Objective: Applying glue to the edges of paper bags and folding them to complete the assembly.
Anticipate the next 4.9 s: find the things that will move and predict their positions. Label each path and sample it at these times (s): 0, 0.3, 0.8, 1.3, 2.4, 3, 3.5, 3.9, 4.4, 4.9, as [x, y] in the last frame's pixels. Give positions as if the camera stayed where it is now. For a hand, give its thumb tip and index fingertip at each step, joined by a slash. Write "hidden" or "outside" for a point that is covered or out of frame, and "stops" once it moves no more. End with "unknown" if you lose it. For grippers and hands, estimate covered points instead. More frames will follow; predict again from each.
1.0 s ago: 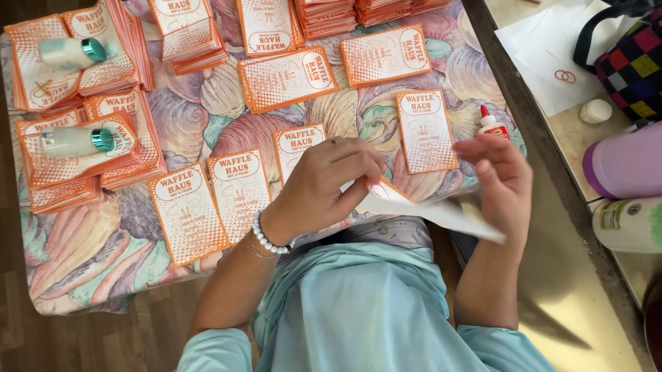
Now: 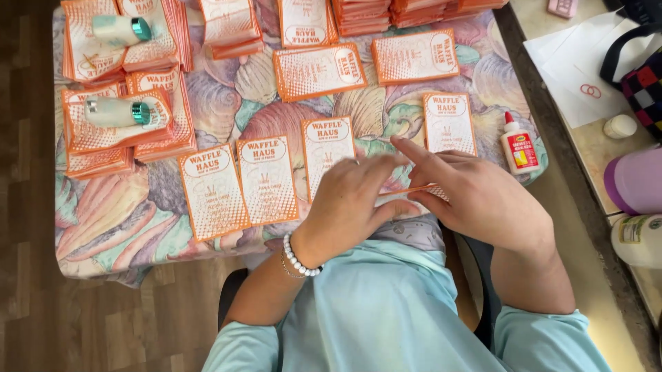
orange and white Waffle Haus paper bag: [416, 196] [409, 176] [404, 187] [409, 187] [407, 199] [403, 206] [389, 196] [387, 199] [392, 191] [409, 204]
left hand: [421, 211]/[403, 162] [373, 175]/[370, 176] [392, 175]/[384, 147] [385, 162]/[385, 160] [382, 169]/[380, 163] [397, 179]/[398, 178] [369, 173]/[369, 169] [343, 161]/[346, 158] [347, 204]/[351, 176] [370, 177]/[370, 174]
right hand: [411, 197]/[396, 138] [457, 188]/[527, 95] [431, 172]/[497, 113] [444, 170]/[501, 118] [451, 160]/[491, 119] [421, 187]/[432, 159] [502, 171]/[480, 164] [421, 186]/[416, 146] [412, 184]/[425, 129] [444, 203]/[482, 128]

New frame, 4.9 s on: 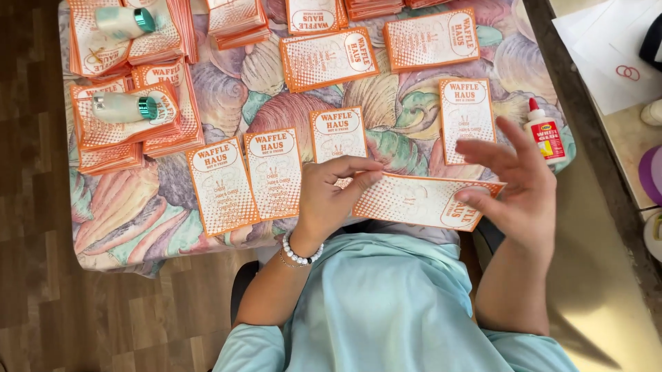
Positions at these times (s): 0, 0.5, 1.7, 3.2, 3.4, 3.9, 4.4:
orange and white Waffle Haus paper bag: [422, 200] [414, 182] [400, 176] [406, 190] [409, 186] [396, 179] [384, 175]
left hand: [380, 172]/[380, 168] [356, 171]/[354, 164] [354, 165]/[361, 167] [343, 173]/[346, 170] [352, 174]/[352, 170] [350, 171]/[350, 169] [329, 164]/[332, 164]
right hand: [459, 199]/[504, 119] [467, 161]/[512, 112] [433, 186]/[478, 112] [461, 150]/[498, 110] [462, 147]/[493, 109] [493, 127]/[514, 108] [451, 138]/[454, 141]

